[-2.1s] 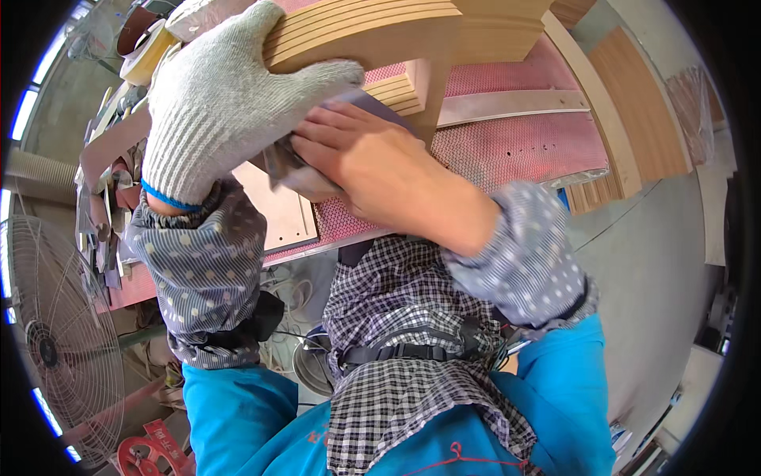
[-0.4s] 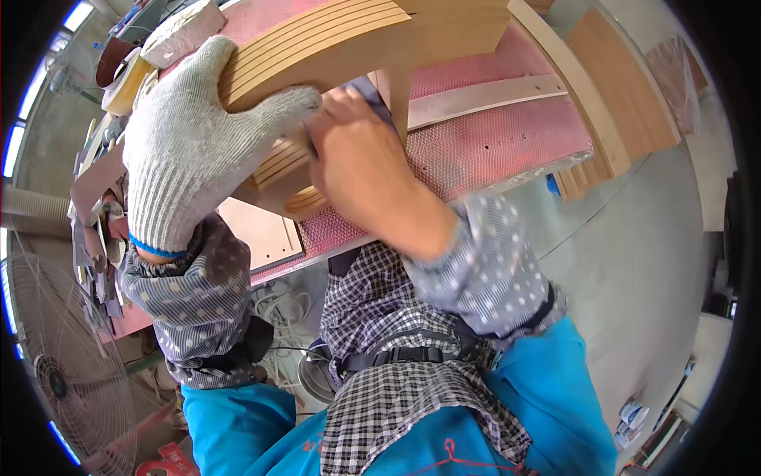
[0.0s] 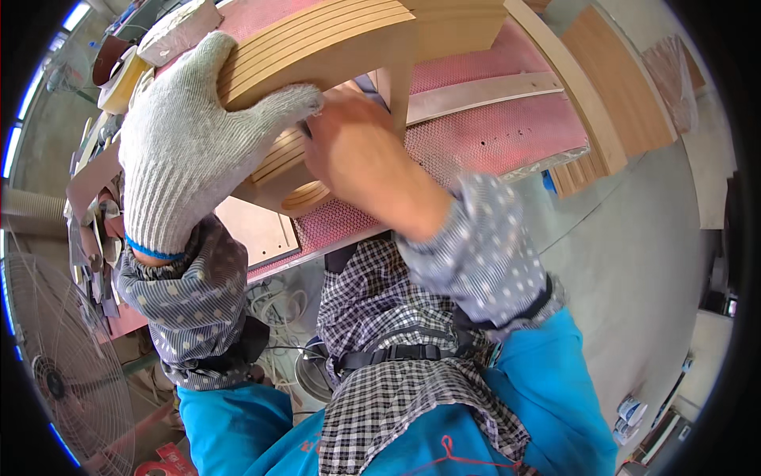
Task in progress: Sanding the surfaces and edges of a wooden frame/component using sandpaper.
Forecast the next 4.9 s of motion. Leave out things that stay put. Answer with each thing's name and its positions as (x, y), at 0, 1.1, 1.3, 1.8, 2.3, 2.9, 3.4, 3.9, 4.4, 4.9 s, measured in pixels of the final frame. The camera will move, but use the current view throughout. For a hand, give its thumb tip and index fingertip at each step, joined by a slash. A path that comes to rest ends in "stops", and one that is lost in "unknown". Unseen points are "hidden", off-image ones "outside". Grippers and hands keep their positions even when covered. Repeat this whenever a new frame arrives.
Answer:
stack of wooden frames with cut-outs: (345, 62) (345, 63) (340, 65) (328, 72) (325, 107) (327, 105) (320, 111) (325, 82) (328, 84) (331, 121)
dark purple sanding sponge: (366, 87) (371, 100) (364, 95) (336, 151) (448, 216) (448, 92) (443, 101) stops
sandpaper sheet with printed white back: (304, 129) (298, 145) (292, 153) (277, 172) (456, 161) (422, 112) (416, 122) stops
left hand: (292, 94)/(238, 70) (296, 104)/(245, 74) (289, 102)/(237, 74) (288, 85)/(237, 70) (290, 80)/(238, 65) (303, 84)/(239, 69) (305, 93)/(235, 73) (311, 106)/(235, 87) (318, 100)/(241, 82) (330, 100)/(249, 81)
right hand: (308, 142)/(311, 130) (310, 145)/(311, 107) (306, 152)/(307, 139) (324, 212)/(309, 173) (493, 161)/(474, 148) (437, 127)/(439, 88) (408, 175)/(408, 109) (333, 194)/(325, 126) (376, 157)/(372, 96) (269, 253)/(261, 173)

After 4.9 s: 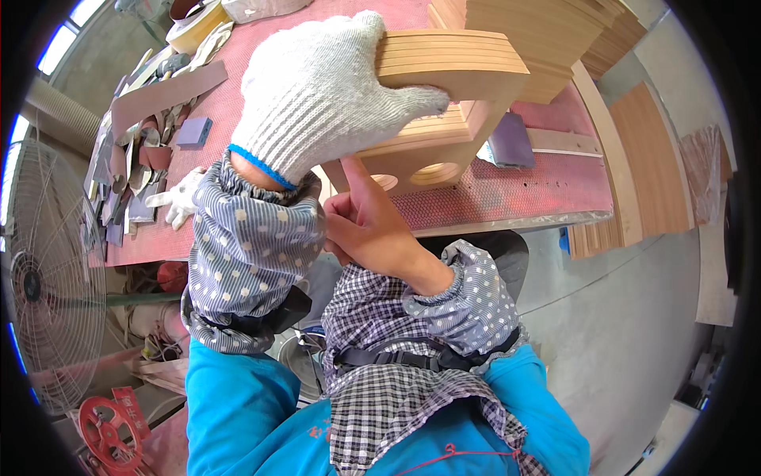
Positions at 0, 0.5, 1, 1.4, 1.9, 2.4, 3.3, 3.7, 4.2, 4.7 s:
stack of wooden frames with cut-outs: (430, 121) (431, 122) (432, 124) (428, 123) (444, 113) (441, 96) (429, 114) (428, 115) (406, 127) (448, 152)
left hand: (435, 104)/(368, 60) (426, 101)/(362, 58) (440, 102)/(377, 51) (435, 99)/(370, 49) (434, 94)/(371, 48) (432, 75)/(363, 63) (433, 66)/(364, 61) (426, 78)/(361, 57) (361, 131)/(318, 80) (361, 175)/(349, 117)
right hand: (323, 223)/(333, 149) (335, 217)/(347, 143) (483, 162)/(463, 104) (503, 165)/(469, 115) (437, 192)/(440, 118) (495, 127)/(493, 157) (331, 217)/(340, 131) (313, 233)/(325, 132) (416, 215)/(427, 188) (506, 213)/(510, 185)

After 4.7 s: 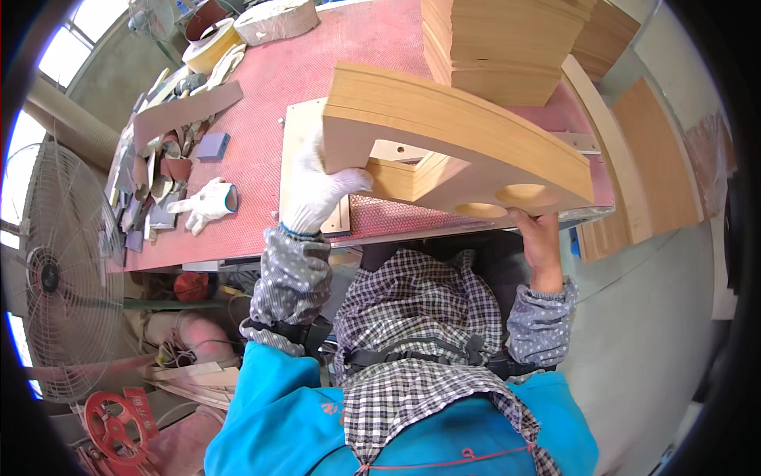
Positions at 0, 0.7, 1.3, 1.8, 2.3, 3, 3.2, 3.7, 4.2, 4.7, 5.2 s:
stack of wooden frames with cut-outs: (446, 155) (435, 165) (436, 150) (428, 139) (430, 144) (479, 139) (489, 126) (475, 133) (483, 130) (452, 126) (446, 138)
dark purple sanding sponge: (502, 133) (502, 133) (502, 133) (502, 133) (502, 133) (502, 133) (502, 133) (502, 133) (512, 158) (522, 184) (416, 218)
sandpaper sheet with printed white back: (479, 145) (479, 145) (479, 145) (479, 145) (479, 145) (479, 145) (479, 145) (479, 145) (483, 179) (485, 212) (394, 257)
left hand: (366, 178)/(354, 127) (370, 161)/(339, 98) (373, 129)/(352, 108) (351, 127)/(337, 111) (383, 155)/(359, 105) (431, 147)/(395, 117) (442, 141)/(400, 108) (441, 141)/(401, 108) (448, 140)/(412, 108) (415, 132)/(376, 107) (417, 139)/(375, 105)
right hand: (506, 211)/(510, 184) (498, 195)/(505, 174) (488, 165)/(498, 150) (477, 153)/(494, 137) (464, 160)/(479, 142) (526, 149)/(523, 142) (531, 125)/(524, 119) (577, 151)/(591, 136) (563, 156)/(573, 146) (560, 213)/(563, 198) (451, 238)/(454, 210)

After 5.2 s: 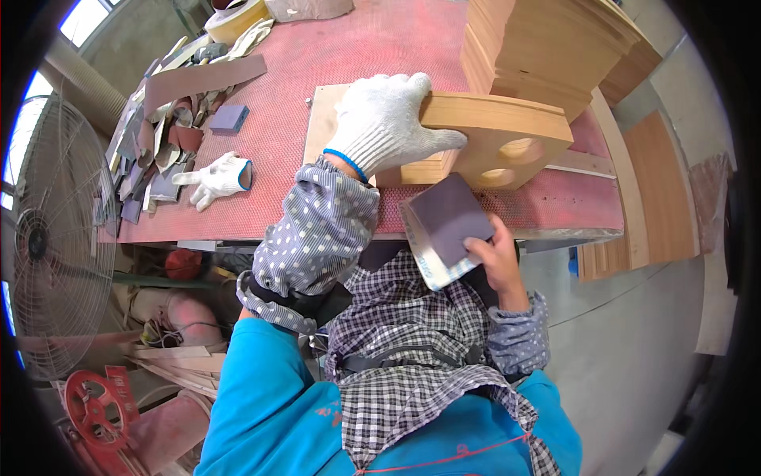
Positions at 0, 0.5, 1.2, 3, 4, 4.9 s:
stack of wooden frames with cut-outs: (482, 143) (481, 140) (486, 121) (328, 101) stops
dark purple sanding sponge: (452, 219) (427, 213) (442, 208) (451, 205) (464, 195) (426, 166)
sandpaper sheet with printed white back: (426, 256) (402, 238) (419, 240) (425, 238) (241, 157) (226, 147)
left hand: (457, 139)/(417, 99) (453, 140)/(416, 97) (417, 115)/(403, 92) (387, 232)/(362, 218) (234, 174)/(245, 182) (156, 190)/(145, 178)
right hand: (468, 242)/(473, 215) (430, 246)/(439, 212) (431, 233)/(446, 201) (435, 224)/(462, 179) (448, 220)/(470, 177) (426, 197)/(419, 139)

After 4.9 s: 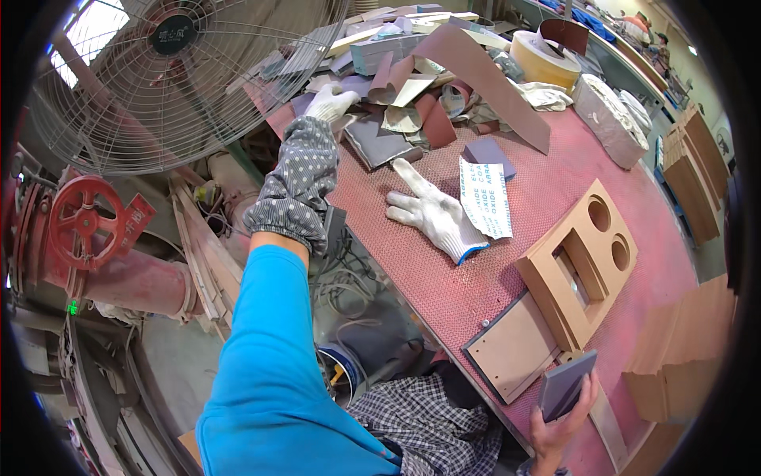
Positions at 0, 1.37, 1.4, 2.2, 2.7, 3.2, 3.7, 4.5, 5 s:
stack of wooden frames with cut-outs: (580, 264) (580, 264) (580, 264) (580, 264) (580, 264) (585, 258) (600, 235) (579, 229) (584, 229)
dark purple sanding sponge: (566, 384) (500, 188) stops
creased light purple sanding sponge: (353, 87) (450, 455) (449, 459) (454, 456) (451, 434) stops
left hand: (350, 117)/(351, 93) (433, 444)/(446, 431) (434, 447)/(445, 437) (440, 446)/(456, 434) (436, 421)/(459, 406) (436, 425)/(453, 416) stops
right hand: (544, 405)/(587, 373) (457, 448)/(463, 443) (467, 446)/(467, 440) (464, 457)/(476, 434) (494, 429)/(520, 405) (546, 307)/(565, 291) (583, 282)/(596, 267) (565, 306)/(584, 309) (568, 298)/(591, 303)

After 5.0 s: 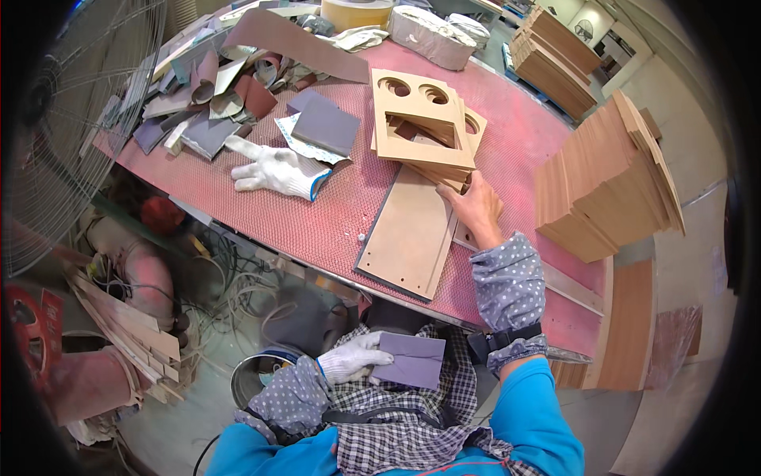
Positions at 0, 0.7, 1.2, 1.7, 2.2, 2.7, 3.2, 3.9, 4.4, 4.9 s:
creased light purple sanding sponge: (409, 359) (406, 358) (408, 356) (410, 367) (409, 364) (409, 362) (413, 344) (409, 344) (407, 341) (401, 343)
thin metal blade: hidden hidden hidden hidden hidden (456, 192) (499, 222) stops
left hand: (392, 358)/(404, 341) (389, 357)/(401, 343) (391, 353)/(403, 340) (395, 363)/(407, 349) (398, 358)/(407, 347) (392, 358)/(404, 344) (395, 345)/(407, 331) (397, 339)/(401, 325) (394, 337)/(399, 323) (390, 339)/(393, 325)
right hand: (440, 190)/(467, 186) (463, 193)/(468, 191) (472, 181)/(475, 186) (447, 181)/(467, 185) (453, 183)/(467, 183) (475, 199)/(480, 200) (514, 232)/(519, 227) (428, 348)/(422, 330) (422, 345)/(418, 331) (415, 349)/(410, 334)

